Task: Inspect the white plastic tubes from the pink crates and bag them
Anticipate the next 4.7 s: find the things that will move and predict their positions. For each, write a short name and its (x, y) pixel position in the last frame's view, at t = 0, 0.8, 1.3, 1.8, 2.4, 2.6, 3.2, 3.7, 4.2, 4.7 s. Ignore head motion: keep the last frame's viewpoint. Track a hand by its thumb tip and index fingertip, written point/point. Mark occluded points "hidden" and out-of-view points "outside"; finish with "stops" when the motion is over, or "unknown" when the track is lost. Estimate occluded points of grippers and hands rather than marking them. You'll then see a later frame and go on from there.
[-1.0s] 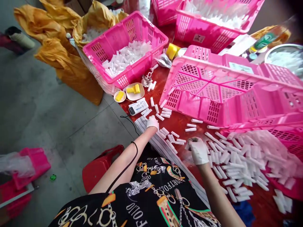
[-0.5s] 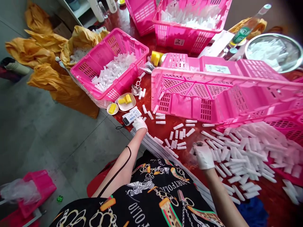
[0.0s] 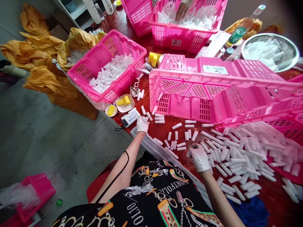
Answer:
white plastic tube: hidden hidden hidden hidden hidden (179, 141) (186, 146) (192, 155) hidden hidden
left hand: (150, 122)/(147, 118) (151, 138)/(148, 136) unknown
right hand: (189, 146)/(191, 146) (184, 151)/(185, 151) unknown

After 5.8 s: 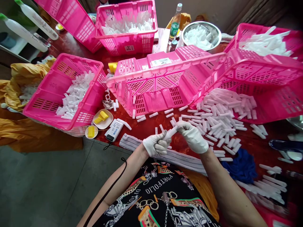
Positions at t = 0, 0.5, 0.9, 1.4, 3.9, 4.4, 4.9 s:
white plastic tube: hidden hidden hidden hidden (153, 132) (162, 135) hidden
left hand: (167, 131)/(167, 142) (147, 123)/(145, 119) (144, 121)/(142, 118) (151, 124)/(151, 118) (155, 126)/(154, 127) (164, 132)/(160, 130) (161, 127)/(160, 125)
right hand: (178, 126)/(175, 128) (205, 125)/(202, 125) (168, 133)/(167, 133) (174, 127)/(177, 128) (173, 133)/(173, 131) (165, 138)/(166, 139) (181, 133)/(181, 130)

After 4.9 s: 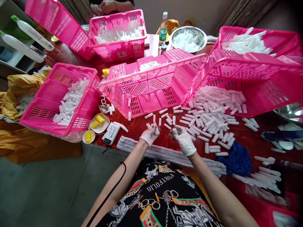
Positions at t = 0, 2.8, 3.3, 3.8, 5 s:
left hand: (155, 127)/(154, 124) (165, 130)/(169, 139) (162, 136)/(160, 139) unknown
right hand: (173, 130)/(174, 128) (173, 131)/(172, 135) (192, 121)/(190, 124) (148, 139)/(148, 140) (157, 123)/(158, 122)

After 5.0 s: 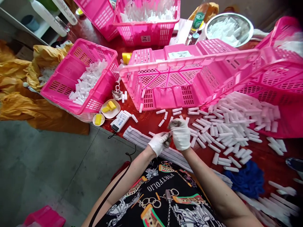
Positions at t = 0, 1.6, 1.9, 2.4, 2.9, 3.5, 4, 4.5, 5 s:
white plastic tube: (168, 134) (170, 129) (169, 128) hidden hidden hidden hidden hidden hidden
white plastic tube: (141, 108) (141, 108) (141, 108) hidden hidden (147, 128) (159, 132) (170, 128) (172, 131)
left hand: (171, 132)/(170, 136) (171, 134)/(169, 132) (173, 131)/(170, 132) (151, 104)/(149, 103) unknown
right hand: (172, 122)/(174, 121) (174, 122)/(175, 127) (171, 120)/(171, 128) (186, 121)/(185, 128) (159, 128)/(157, 126) (167, 131)/(163, 130) (173, 122)/(174, 122) (179, 118)/(178, 123) (174, 124)/(171, 129)

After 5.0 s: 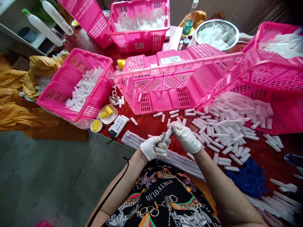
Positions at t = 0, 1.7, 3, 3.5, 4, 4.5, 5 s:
white plastic tube: (151, 136) (155, 129) (176, 136) hidden hidden hidden hidden
white plastic tube: hidden hidden hidden (166, 144) (167, 136) (167, 128) (176, 137)
left hand: (166, 133)/(168, 144) (156, 129)/(153, 127) (173, 134)/(174, 140) (164, 138)/(160, 139) (166, 134)/(165, 135) (168, 131)/(166, 127) (178, 140)/(174, 142)
right hand: (170, 127)/(167, 132) (175, 127)/(172, 127) (180, 130)/(180, 134) (211, 125)/(212, 128) unknown

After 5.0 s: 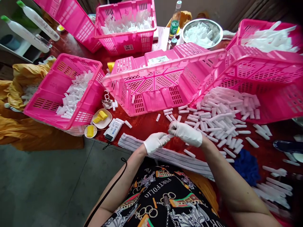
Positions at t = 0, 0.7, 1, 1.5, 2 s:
left hand: (172, 138)/(169, 141) (173, 133)/(173, 140) (172, 133)/(170, 139) (167, 132)/(170, 139) (177, 134)/(176, 137)
right hand: (167, 129)/(170, 132) (178, 122)/(180, 125) (173, 123)/(174, 129) (172, 124)/(171, 131) (178, 127)/(175, 130)

